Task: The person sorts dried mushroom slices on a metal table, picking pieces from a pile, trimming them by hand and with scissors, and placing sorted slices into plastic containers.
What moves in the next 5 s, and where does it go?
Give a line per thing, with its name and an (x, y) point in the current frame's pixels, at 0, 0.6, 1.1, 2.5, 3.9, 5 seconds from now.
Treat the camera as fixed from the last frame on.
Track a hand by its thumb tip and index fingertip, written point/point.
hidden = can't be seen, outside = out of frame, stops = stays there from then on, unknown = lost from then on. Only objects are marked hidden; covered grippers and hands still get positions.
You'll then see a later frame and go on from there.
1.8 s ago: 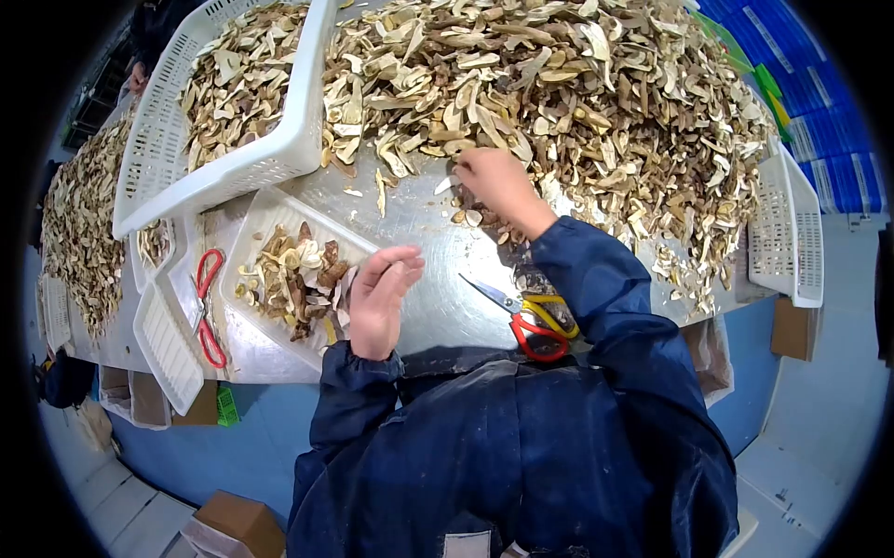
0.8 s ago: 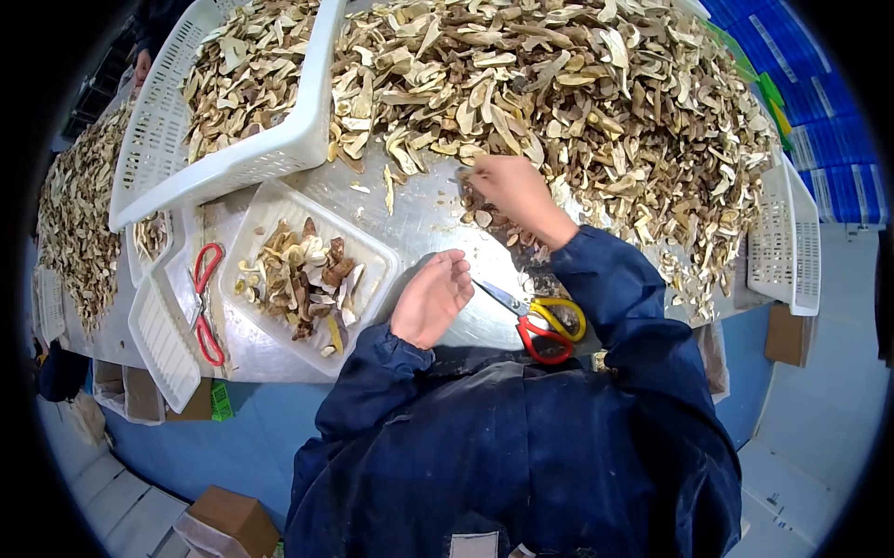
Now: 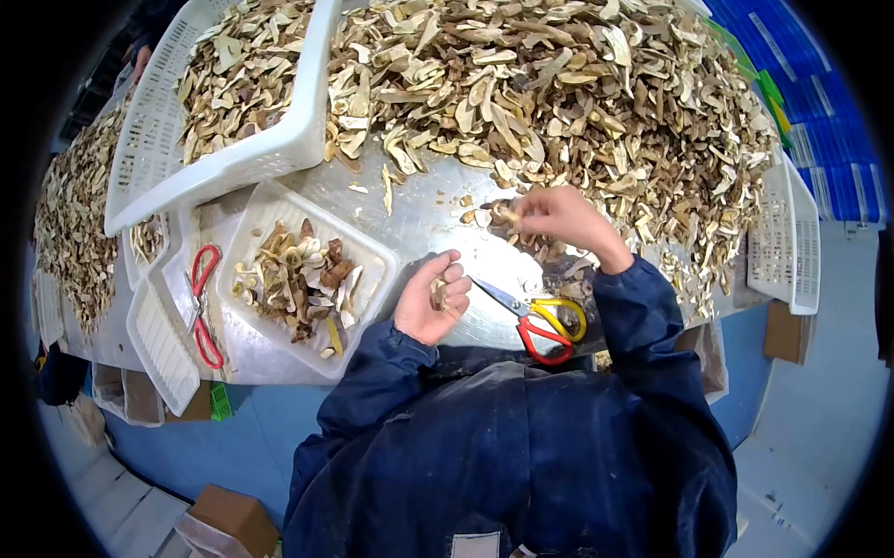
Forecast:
handful of dried mushroom pieces: (439, 294) (461, 316) (463, 315) (485, 338) (455, 325) (460, 300)
left hand: (442, 258)/(453, 255) (461, 285)/(485, 278) (470, 276)/(496, 269) (511, 314)/(513, 321) (453, 281)/(457, 281) (449, 267)/(460, 257)
right hand: (517, 221)/(520, 219) (493, 248)/(495, 239) (519, 257)/(525, 256) (535, 310)/(531, 311) (516, 255)/(513, 264) (495, 236)/(499, 216)

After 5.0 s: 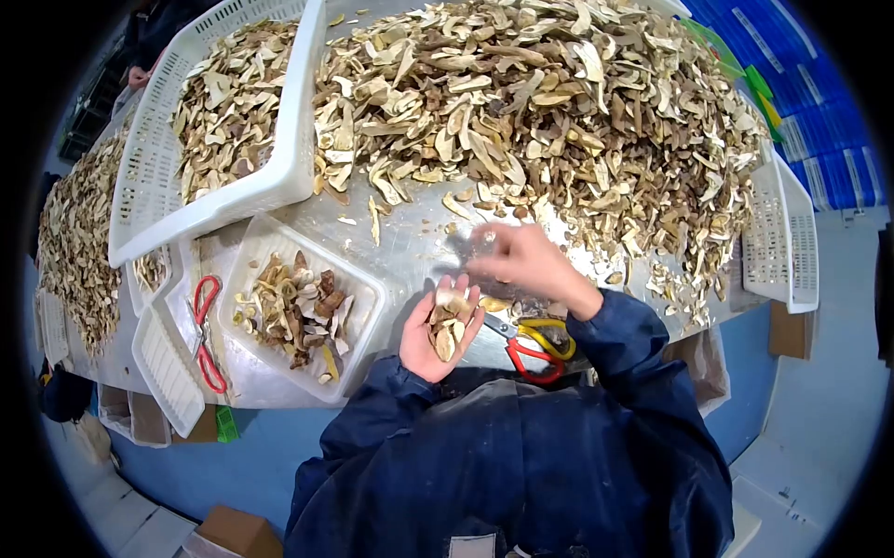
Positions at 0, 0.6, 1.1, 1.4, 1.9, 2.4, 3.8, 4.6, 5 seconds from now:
handful of dried mushroom pieces: (447, 325) (466, 321) (465, 357) (465, 340) (470, 343) (456, 354) hidden hidden hidden
curved white mushroom slice: hidden hidden (500, 318) (500, 299) (484, 305) (474, 317) hidden hidden hidden
left hand: (435, 294)/(445, 284) (452, 286)/(474, 277) (491, 320)/(498, 312) (481, 312)/(486, 299) (487, 316)/(487, 303) (464, 319)/(468, 313) (439, 288)/(455, 286) (438, 279)/(448, 280) (449, 279)/(456, 278)
right hand: (475, 264)/(480, 243) (511, 260)/(521, 285) (503, 295)/(507, 301) (520, 290)/(522, 295) (525, 288)/(523, 301) (506, 306)/(503, 317) (495, 233)/(505, 219) (471, 222)/(476, 217) (465, 227)/(458, 211)

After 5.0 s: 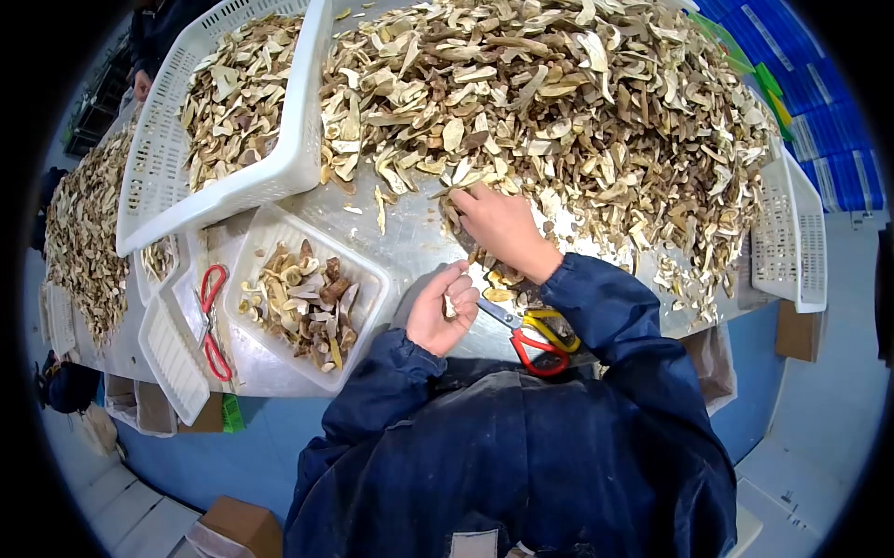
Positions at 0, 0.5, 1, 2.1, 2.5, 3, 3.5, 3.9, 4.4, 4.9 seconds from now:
long narrow mushroom slice: (464, 187) (460, 195) (462, 223) (451, 275) (457, 281) (452, 285) (434, 295) (444, 289) (418, 317) (445, 302)
broad pale mushroom slice: hidden hidden (485, 189) (485, 189) (485, 189) (485, 189) (483, 195) (477, 277) (440, 273) (470, 257)
left hand: (454, 268)/(461, 266) (431, 259)/(446, 254) (446, 256)/(460, 241) (468, 257)/(476, 248) (484, 268)/(486, 259) (465, 265)/(471, 258) (443, 271)/(448, 266) (462, 273)/(473, 264) (419, 287)/(435, 281) (450, 273)/(464, 262)
right hand: (470, 216)/(463, 200) (481, 205)/(488, 184) (486, 240)/(481, 255) (483, 254)/(495, 271) (492, 269)/(494, 270) (491, 272)/(492, 278) (501, 202)/(504, 188) (505, 289)/(501, 265) (548, 345)/(539, 304) (515, 371)/(523, 308)

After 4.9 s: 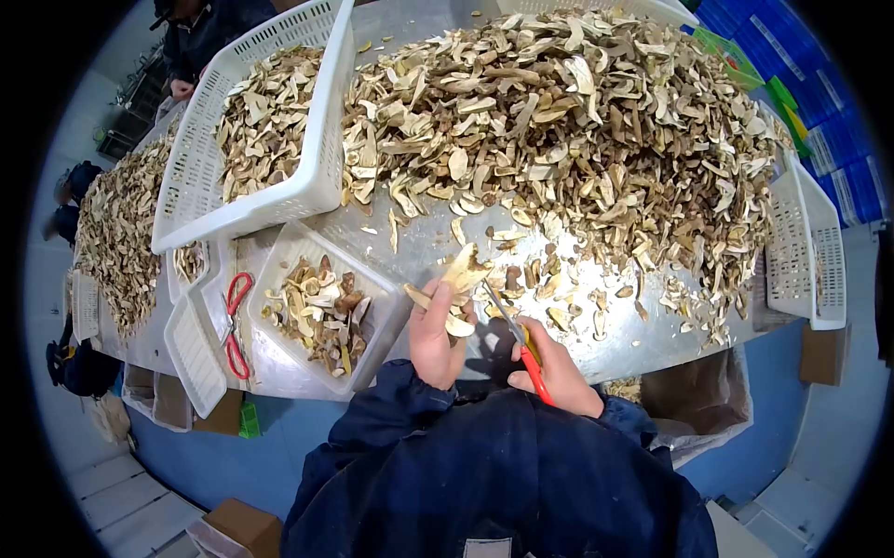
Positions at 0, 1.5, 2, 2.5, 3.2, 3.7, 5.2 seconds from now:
red and yellow scissors: (522, 342) (586, 348) (635, 351) (641, 349) (622, 338) (632, 338) (509, 346)
small heap of mushroom scraps: (531, 276) (531, 276) (531, 276) (545, 289) (567, 304) stops
left hand: (442, 284)/(458, 276) (460, 291)/(465, 278) (518, 267)/(521, 261) (534, 281)/(530, 269) (441, 251)/(445, 253) (507, 234)/(510, 218) (427, 262)/(446, 271)
right hand: (506, 381)/(517, 323) (564, 360)/(563, 338) (615, 363)/(598, 342) (613, 360)/(598, 342) (603, 343)/(586, 333) (609, 348)/(589, 333) (470, 365)/(477, 347)

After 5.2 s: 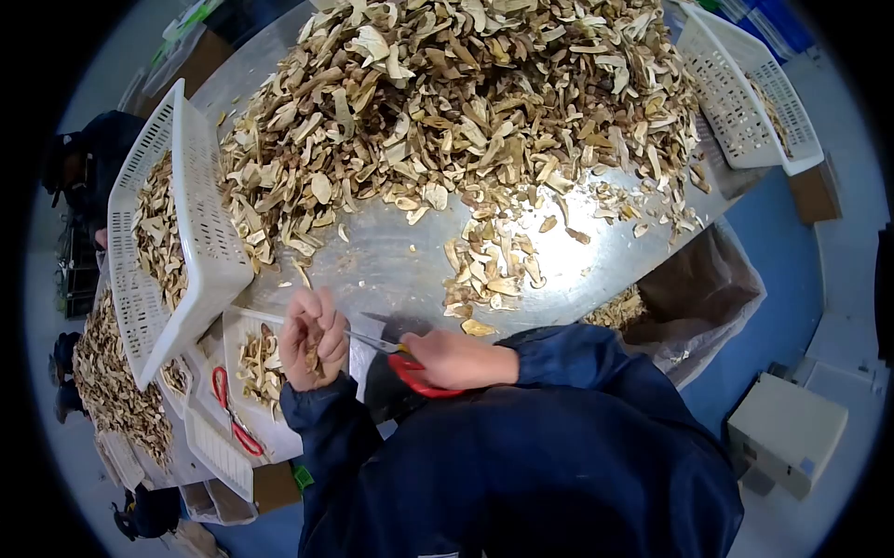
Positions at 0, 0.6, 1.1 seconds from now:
red and yellow scissors: (398, 356) (436, 345) (436, 345)
small heap of mushroom scraps: (489, 265) (502, 251) (644, 222)
left hand: (286, 316)/(311, 313) (373, 294)/(387, 309) (420, 275)/(427, 282)
right hand: (410, 371)/(413, 349) (436, 316)/(435, 276) (611, 239)/(623, 226)

